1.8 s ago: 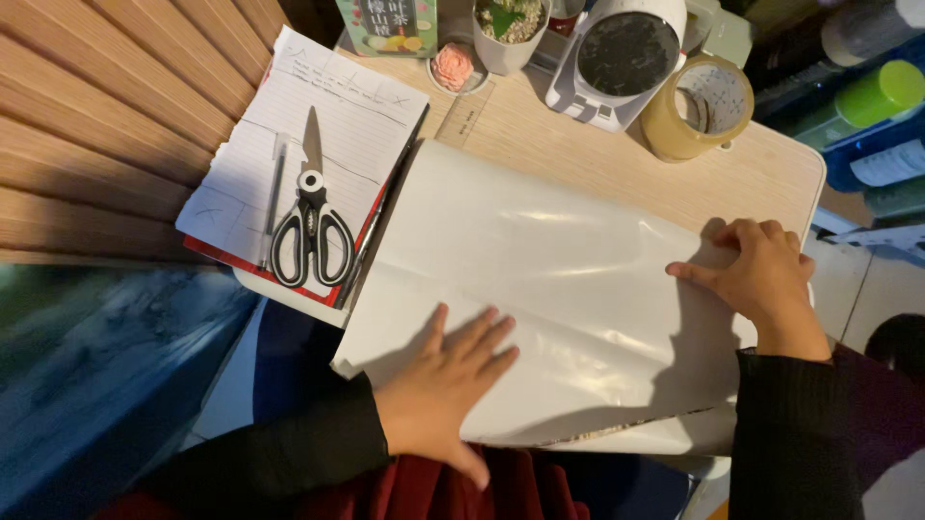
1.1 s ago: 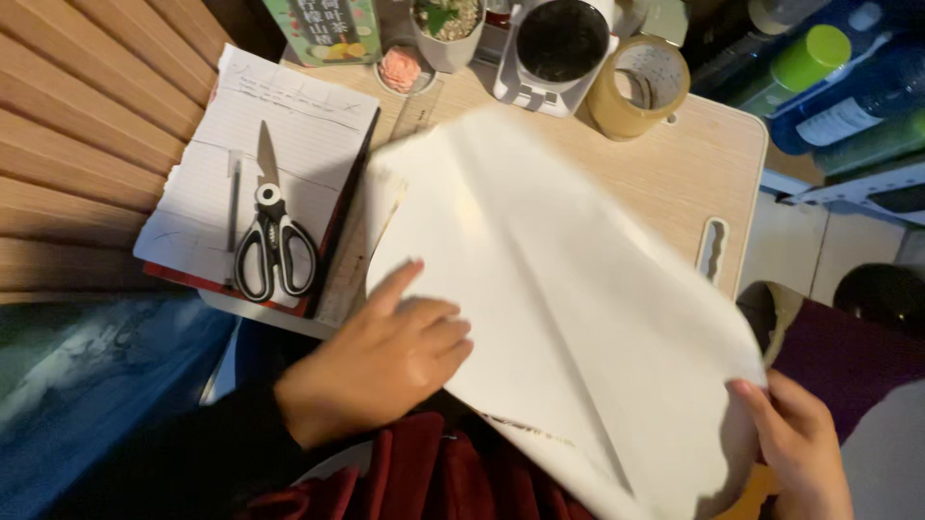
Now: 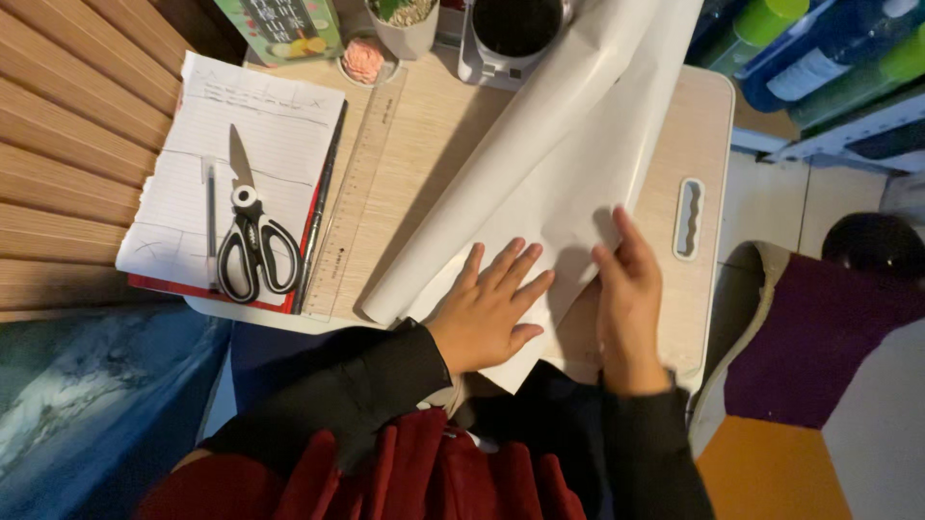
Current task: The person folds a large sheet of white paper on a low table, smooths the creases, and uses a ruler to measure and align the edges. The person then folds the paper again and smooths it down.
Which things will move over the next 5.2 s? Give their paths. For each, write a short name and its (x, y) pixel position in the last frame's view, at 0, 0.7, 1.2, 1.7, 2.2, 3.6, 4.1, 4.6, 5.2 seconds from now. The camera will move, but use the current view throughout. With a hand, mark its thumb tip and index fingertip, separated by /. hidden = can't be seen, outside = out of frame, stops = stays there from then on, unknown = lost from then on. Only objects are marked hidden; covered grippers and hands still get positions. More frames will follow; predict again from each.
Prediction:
large rolled sheet of white paper: (556, 166) (551, 178) (554, 183) (550, 182) (550, 182) (544, 203) (543, 204) (541, 198) (550, 195)
left hand: (538, 332)/(549, 272) (540, 323)/(545, 267) (537, 309)/(556, 260) (539, 309)/(564, 277) (538, 308)/(562, 275) (545, 334)/(564, 285) stops
right hand: (597, 250)/(625, 210) (607, 234)/(633, 189) (570, 292)/(575, 255) (583, 267)/(612, 217) (549, 321)/(616, 247) (560, 356)/(561, 313) (611, 290)/(599, 259) (651, 265)/(635, 235) (658, 233)/(646, 201)

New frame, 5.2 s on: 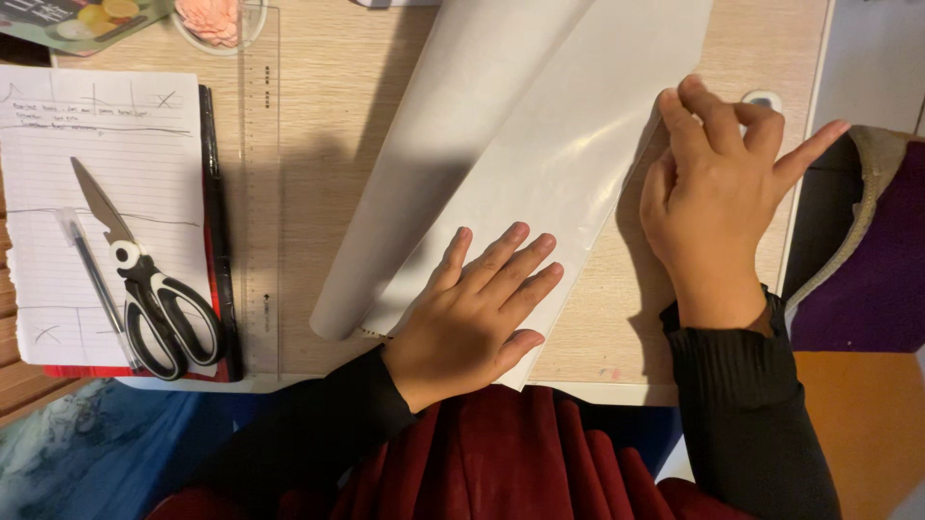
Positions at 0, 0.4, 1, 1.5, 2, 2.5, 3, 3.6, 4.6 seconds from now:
large rolled sheet of white paper: (520, 137) (526, 128) (530, 123) (530, 118) (509, 120) (506, 130) (512, 113) (525, 99) (548, 91)
left hand: (539, 344)/(556, 270) (539, 342)/(557, 267) (543, 381)/(552, 261) (541, 384)/(550, 265) (538, 382)/(545, 261) (519, 391)/(530, 275) (544, 272)/(549, 243) (564, 282)/(572, 193) (564, 279)/(574, 199)
right hand: (689, 165)/(669, 117) (621, 239)/(611, 199) (572, 329)/(560, 283) (652, 218)/(630, 167) (577, 363)/(559, 308) (556, 350)/(527, 295) (580, 248)/(576, 198) (623, 167)/(665, 134) outside

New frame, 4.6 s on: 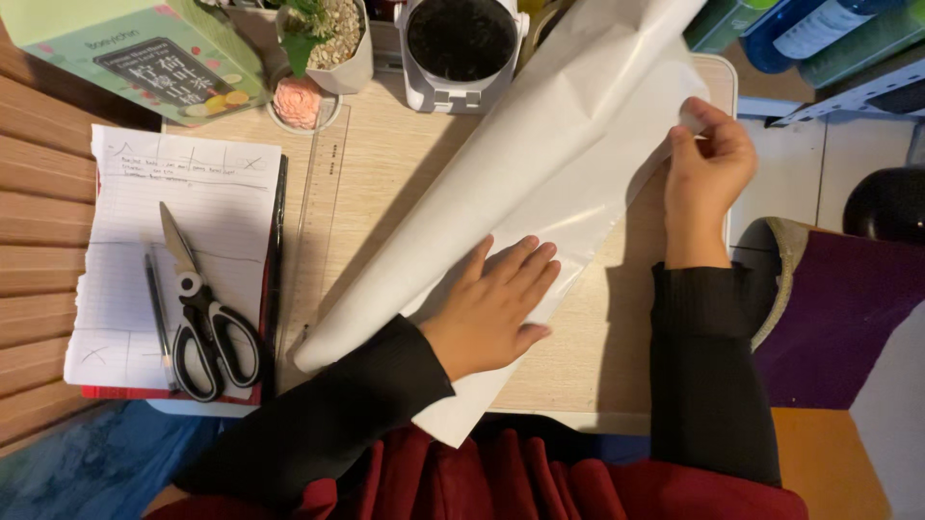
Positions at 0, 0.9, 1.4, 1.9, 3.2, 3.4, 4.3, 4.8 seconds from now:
large rolled sheet of white paper: (535, 181) (530, 185) (512, 175) (500, 183) (473, 182) (441, 205) (465, 196) (494, 179)
clear plastic ruler: (314, 243) (314, 243) (314, 243) (314, 243) (281, 226) (273, 236) (289, 273) (419, 353)
left hand: (549, 326)/(556, 260) (519, 313)/(536, 257) (484, 345)/(494, 280) (487, 331)/(493, 266) (477, 338)/(471, 288) (459, 333)/(444, 293) (470, 338)/(456, 297) (487, 351)/(496, 293)
right hand: (677, 126)/(693, 100) (619, 148)/(650, 102) (530, 241)/(544, 195) (531, 246)/(544, 195) (274, 379)/(241, 361) (280, 384)/(243, 358) (285, 405)/(273, 399) (476, 509)/(456, 469)

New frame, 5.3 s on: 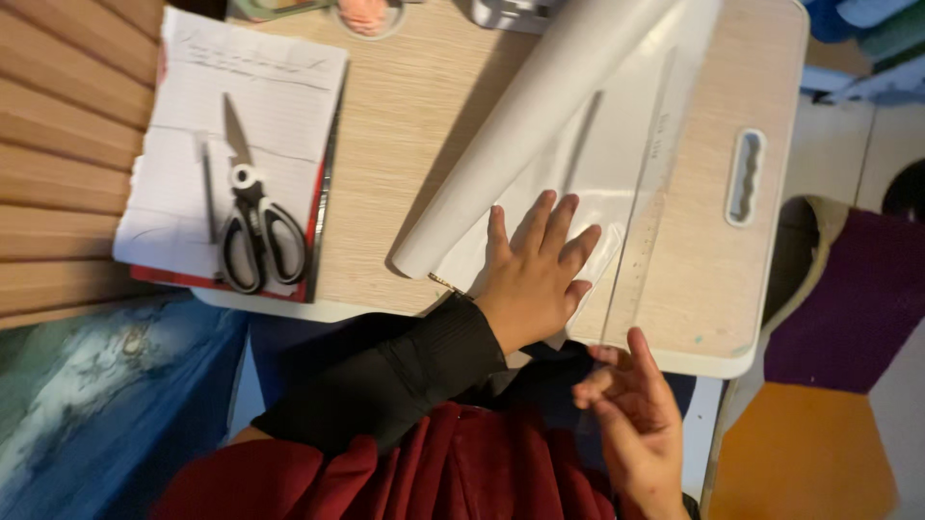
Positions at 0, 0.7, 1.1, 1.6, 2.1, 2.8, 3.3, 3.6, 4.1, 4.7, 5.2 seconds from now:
large rolled sheet of white paper: (571, 130) (614, 154) (606, 162) (613, 162) (625, 167) (633, 171) (640, 175) (639, 174) (641, 171) (630, 167) (623, 156)
clear plastic ruler: (639, 231) (648, 292) (647, 290) (652, 293) (695, 346) (675, 341) (608, 428) (602, 430) (626, 376) (633, 353) (631, 352)
left hand: (587, 285)/(594, 225) (604, 300)/(626, 235) (573, 306)/(603, 264) (572, 307)/(605, 265) (615, 300)/(633, 259) (605, 293)/(634, 261) (617, 300)/(638, 266) (618, 297)/(641, 266) (623, 311)/(649, 272) (650, 301)/(665, 252) (640, 312)/(670, 244)
right hand: (600, 405)/(637, 334) (656, 411)/(679, 371) (660, 410)/(682, 371) (667, 413)/(689, 374) (688, 476)/(727, 439) (672, 465)/(714, 427) outside outside (633, 485)/(664, 451) (630, 417)/(663, 380) (630, 407)/(657, 367)

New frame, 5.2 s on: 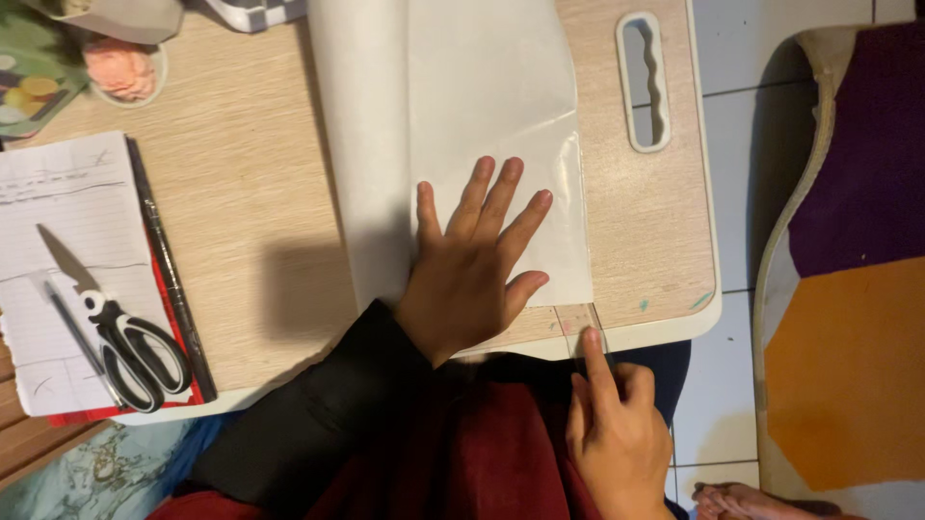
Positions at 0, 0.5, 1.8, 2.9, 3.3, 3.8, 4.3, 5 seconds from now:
large rolled sheet of white paper: (448, 116) (455, 112) (445, 126) (439, 126) (442, 122) (441, 123) (440, 123) (441, 148)
clear plastic ruler: (575, 315) (582, 320) (573, 332) (582, 306) (583, 300) (583, 287) (585, 274) (571, 306)
left hand: (543, 286)/(544, 199) (545, 282)/(549, 197) (533, 299)/(490, 196) (528, 299)/(491, 199) (528, 297)/(490, 196) (528, 298)/(490, 197) (527, 295)/(490, 196) (523, 329)/(485, 233)
right hand: (577, 384)/(590, 335) (583, 380)/(597, 343) (575, 397)/(586, 356) (589, 380)/(595, 338) (587, 369)/(593, 328) (596, 364)/(601, 323) (608, 360)/(611, 319) (589, 395)/(597, 355)

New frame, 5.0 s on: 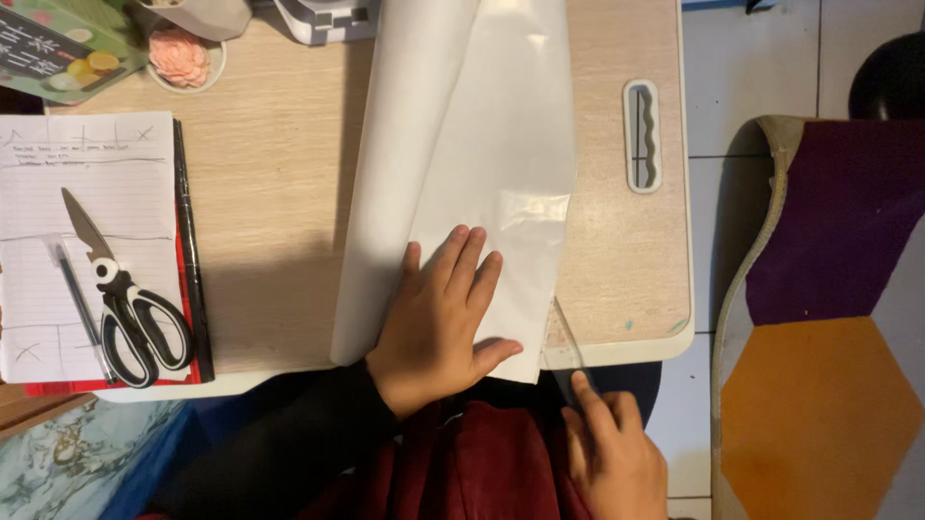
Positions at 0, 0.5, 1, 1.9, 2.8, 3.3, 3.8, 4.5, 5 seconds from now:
large rolled sheet of white paper: (462, 173) (455, 165) (450, 165) (457, 163) (458, 147) (455, 145) (464, 145) (458, 138) (452, 138)
clear plastic ruler: (556, 329) (553, 330) (553, 319) (557, 297) (560, 294) (561, 278) (569, 278) (566, 267) (566, 259)
left hand: (517, 342)/(492, 252) (512, 291)/(505, 223) (513, 294)/(506, 218) (512, 303)/(506, 226) (510, 274)/(495, 198) (509, 274)/(494, 197) (521, 262)/(496, 213) (520, 265)/(509, 185) (517, 268)/(509, 187)
right hand: (568, 412)/(577, 375) (561, 412)/(570, 374) (557, 389)/(566, 350) (572, 394)/(583, 356) (569, 366)/(576, 328) (575, 356)/(580, 315) (586, 381)/(595, 344) (582, 348)/(588, 308) (584, 348)/(591, 306)

